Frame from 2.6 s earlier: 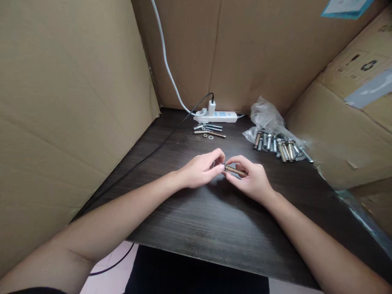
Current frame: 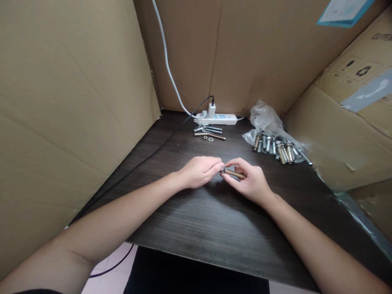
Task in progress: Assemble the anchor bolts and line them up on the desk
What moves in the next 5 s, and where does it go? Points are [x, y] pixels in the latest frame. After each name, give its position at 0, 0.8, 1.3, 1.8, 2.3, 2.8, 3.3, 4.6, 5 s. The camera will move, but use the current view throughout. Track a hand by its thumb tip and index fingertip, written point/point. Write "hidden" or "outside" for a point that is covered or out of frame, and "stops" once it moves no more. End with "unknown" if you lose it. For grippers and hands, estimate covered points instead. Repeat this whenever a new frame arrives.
left hand: [223, 165]/[218, 174] [223, 167]/[218, 176] [224, 169]/[218, 175] [223, 174]/[224, 170] [220, 167]/[213, 173] [212, 169]/[208, 168] [221, 174]/[226, 167] [223, 174]/[220, 169] [223, 170]/[219, 168]

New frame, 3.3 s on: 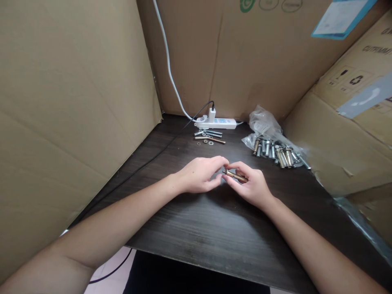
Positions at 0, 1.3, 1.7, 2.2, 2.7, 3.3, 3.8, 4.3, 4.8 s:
brass anchor bolt: [236, 176] [230, 176] [227, 174] [229, 171] [229, 171] [231, 172] [232, 173] [234, 168] [237, 165]
brass anchor sleeve: [236, 176] [233, 176] [230, 174] [227, 170] [226, 169] [229, 172] [229, 172] [222, 164] [219, 161]
left hand: [221, 177]/[226, 171] [224, 178]/[221, 172] [223, 173]/[219, 172] [224, 163]/[216, 172] [224, 160]/[217, 170] [227, 168]/[220, 174] [233, 180]/[226, 178] [222, 163]/[217, 169] [219, 160]/[216, 163]
right hand: [226, 179]/[227, 172] [227, 177]/[226, 179] [227, 178]/[225, 180] [228, 174]/[225, 173] [229, 175]/[227, 176] [227, 176]/[225, 178] [227, 178]/[234, 185] [230, 174]/[231, 176] [235, 167]/[233, 172]

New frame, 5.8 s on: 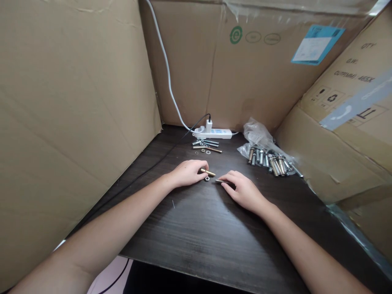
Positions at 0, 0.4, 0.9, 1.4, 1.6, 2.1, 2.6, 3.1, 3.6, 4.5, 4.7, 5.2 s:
brass anchor bolt: [223, 181] [222, 180] [221, 179] [219, 176] [216, 172] [211, 156] stops
brass anchor sleeve: [208, 172] [209, 174] [210, 174] [209, 173] [209, 168] [200, 152] stops
hex nut: [207, 179] [207, 179] [207, 179] [207, 177] [206, 172] [202, 160] stops
silver anchor bolt: hidden hidden hidden hidden hidden hidden hidden hidden [268, 161] [234, 155] [216, 166] [220, 172]
left hand: [208, 175]/[207, 173] [199, 172]/[206, 170] [201, 174]/[210, 176] [207, 180]/[212, 172] [205, 174]/[210, 170] [201, 178]/[202, 174] [201, 160]/[202, 161] [200, 163]/[200, 166] [199, 166]/[200, 169] [205, 167]/[209, 159] [207, 167]/[210, 163] [211, 175]/[214, 172]
right hand: [224, 184]/[218, 182] [225, 183]/[218, 180] [226, 182]/[218, 180] [225, 179]/[217, 177] [221, 174]/[215, 173] [217, 157]/[212, 156] [275, 166]/[268, 165] [281, 166]/[277, 166] [264, 161]/[264, 162] [237, 162]/[238, 167] [221, 169]/[222, 173] [222, 174]/[220, 175]

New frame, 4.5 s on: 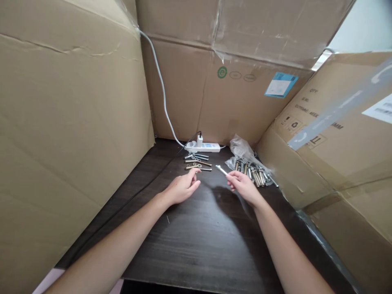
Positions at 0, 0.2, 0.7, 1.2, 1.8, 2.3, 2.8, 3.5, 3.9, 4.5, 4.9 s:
silver anchor bolt: [224, 171] [208, 182] [211, 187] [209, 192] [210, 191] [213, 194] [212, 194] [213, 195] stops
left hand: [198, 183]/[201, 175] [201, 184]/[203, 179] [204, 191]/[206, 188] [206, 190]/[204, 195] [208, 191]/[208, 189] [209, 191]/[206, 197] [208, 188]/[202, 199] [209, 190]/[203, 200] [208, 193]/[209, 191] [207, 192]/[209, 193] [210, 194]/[208, 197]
right hand: [226, 178]/[227, 182] [212, 186]/[213, 188] [214, 190]/[212, 191] [209, 194]/[208, 199] [210, 193]/[209, 198] [211, 196]/[211, 201] [208, 199]/[205, 193] [208, 198]/[208, 195] stops

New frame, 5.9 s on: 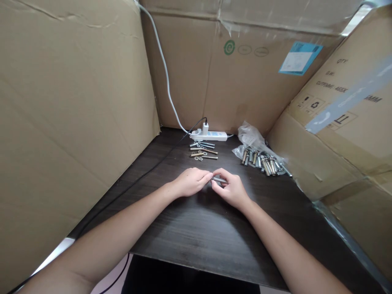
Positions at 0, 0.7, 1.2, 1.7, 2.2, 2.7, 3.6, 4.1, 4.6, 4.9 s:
left hand: [212, 176]/[206, 186] [212, 176]/[206, 185] [212, 181]/[213, 178] [212, 176]/[211, 178] [212, 175]/[211, 176] [212, 180]/[213, 178] [212, 180]/[212, 179] [212, 181]/[212, 177] [212, 177]/[211, 179] [212, 178]/[210, 182]

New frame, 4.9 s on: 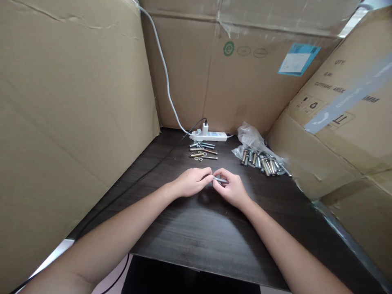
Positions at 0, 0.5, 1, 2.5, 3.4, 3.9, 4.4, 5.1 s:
right hand: [214, 182]/[214, 181] [215, 182]/[214, 180] [214, 182]/[214, 181] [212, 181]/[208, 176] [212, 182]/[209, 176] [214, 178]/[212, 177] [217, 178]/[212, 176] [219, 175]/[214, 180]

